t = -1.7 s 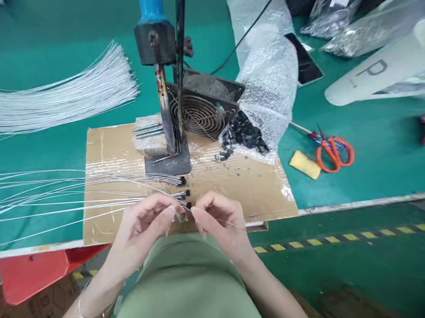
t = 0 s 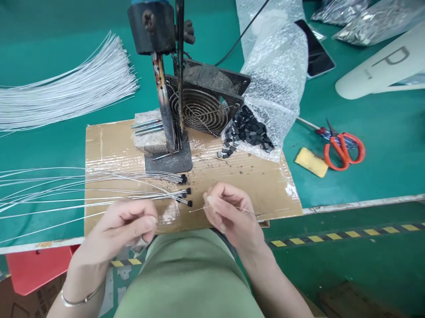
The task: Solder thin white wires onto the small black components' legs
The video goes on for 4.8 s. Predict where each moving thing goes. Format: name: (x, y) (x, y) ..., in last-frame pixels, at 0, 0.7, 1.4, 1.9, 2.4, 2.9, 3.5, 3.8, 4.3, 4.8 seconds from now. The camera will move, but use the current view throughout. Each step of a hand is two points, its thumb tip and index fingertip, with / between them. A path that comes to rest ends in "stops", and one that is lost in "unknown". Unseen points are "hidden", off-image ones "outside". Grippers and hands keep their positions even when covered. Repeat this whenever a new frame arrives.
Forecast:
thin silver solder wire: (222, 207) (219, 213) (213, 214) (215, 210) (213, 209) (218, 204) (227, 196) (247, 197) (243, 192) (241, 190)
left hand: (162, 211)/(150, 237) (175, 212)/(182, 224) (169, 214)/(177, 214) (166, 200)/(171, 215) (168, 195)/(163, 214) (173, 195)/(174, 205) (149, 188)/(152, 205) (89, 120)/(84, 115) (71, 101)/(71, 104) (63, 86)/(70, 92)
right hand: (205, 198)/(215, 215) (196, 206)/(207, 217) (196, 204)/(204, 219) (200, 202)/(206, 216) (199, 200)/(208, 217) (208, 197)/(216, 212) (264, 183)/(219, 232) (281, 174)/(232, 205) (264, 171)/(226, 195) (257, 172)/(225, 193)

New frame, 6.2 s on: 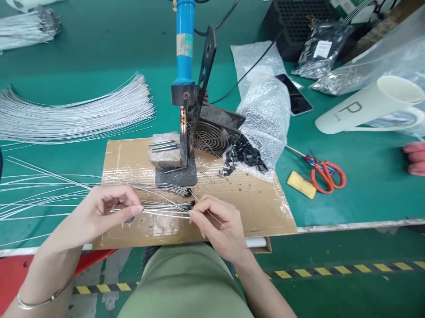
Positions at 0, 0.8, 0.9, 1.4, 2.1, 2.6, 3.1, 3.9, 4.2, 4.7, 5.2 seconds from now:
thin silver solder wire: (218, 220) (222, 202) (231, 202) (216, 206) stops
small bunch of thin white wires: (96, 192) (123, 192) (123, 192) (123, 193) (123, 194) (122, 191) (120, 194) (119, 203) stops
left hand: (143, 209)/(136, 219) (186, 202)/(183, 212) (183, 199)/(180, 208) (184, 199)/(181, 207) (185, 202)/(184, 210) (185, 204)/(183, 214) (185, 202)/(184, 211) (183, 199)/(183, 205) (185, 202)/(186, 206) stops
right hand: (190, 212)/(195, 226) (208, 198)/(207, 209) (214, 194)/(211, 204) (195, 200)/(189, 196) (193, 201)/(192, 201) (194, 203)/(193, 206) (195, 201)/(192, 204) (196, 199)/(190, 198) (192, 200)/(191, 199) stops

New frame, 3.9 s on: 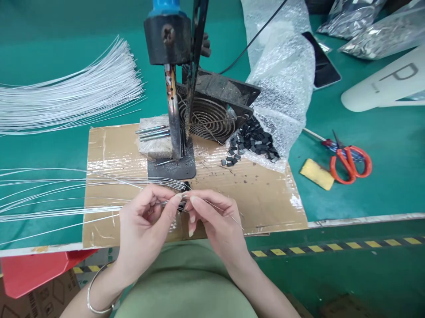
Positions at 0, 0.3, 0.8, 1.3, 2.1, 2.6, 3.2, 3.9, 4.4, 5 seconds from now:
thin silver solder wire: (216, 206) (217, 207) (217, 207) (217, 207) (219, 205) (216, 205) (250, 206) (225, 205) (223, 208) (227, 208)
small bunch of thin white wires: (93, 209) (94, 209) (94, 207) (94, 207) (96, 204) (97, 206) (96, 207) (97, 202) (98, 199) (99, 197)
small black component: hidden hidden hidden hidden hidden (223, 162) (224, 162) (189, 189) (186, 192) (190, 191)
right hand: (192, 199)/(185, 197) (187, 200)/(186, 199) (189, 200)/(188, 201) (190, 201)/(188, 200) (191, 200)/(187, 201) (193, 198)/(187, 197) (225, 162)/(223, 163) (194, 191)/(191, 189) (189, 192)/(185, 190) (211, 186)/(197, 172)

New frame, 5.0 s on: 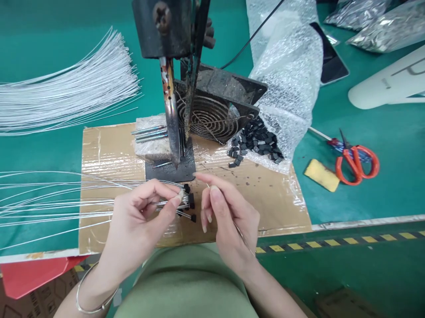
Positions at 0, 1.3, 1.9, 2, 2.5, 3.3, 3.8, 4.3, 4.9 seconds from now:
thin silver solder wire: (230, 216) (220, 197) (220, 196) (220, 196) (220, 197) (220, 197) stops
small bunch of thin white wires: (92, 208) (88, 178) (86, 176) (86, 176) (85, 176) (83, 178) (83, 178) stops
small black component: (190, 200) (176, 166) stops
left hand: (182, 197)/(181, 206) (174, 169)/(170, 173) (174, 171)/(171, 171) (174, 169)/(171, 173) (173, 169)/(170, 173) stops
right hand: (212, 191)/(197, 177) (192, 180)/(201, 193) (193, 178)/(202, 192) (194, 178)/(202, 192) (194, 179)/(204, 193) (190, 181)/(200, 193) stops

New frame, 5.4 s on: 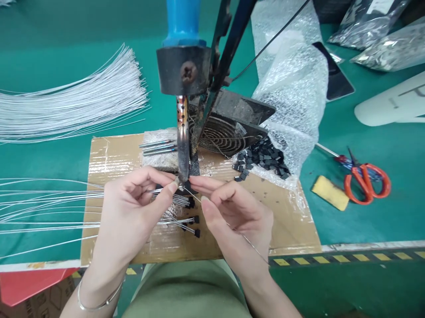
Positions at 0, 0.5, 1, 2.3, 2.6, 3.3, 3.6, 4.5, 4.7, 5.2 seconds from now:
thin silver solder wire: (228, 223) (226, 224) (227, 224) (222, 230) (220, 232) stops
right hand: (200, 201)/(209, 213) (198, 201)/(208, 214) (199, 199)/(207, 214) (197, 204)/(203, 218) (197, 206)/(200, 219) stops

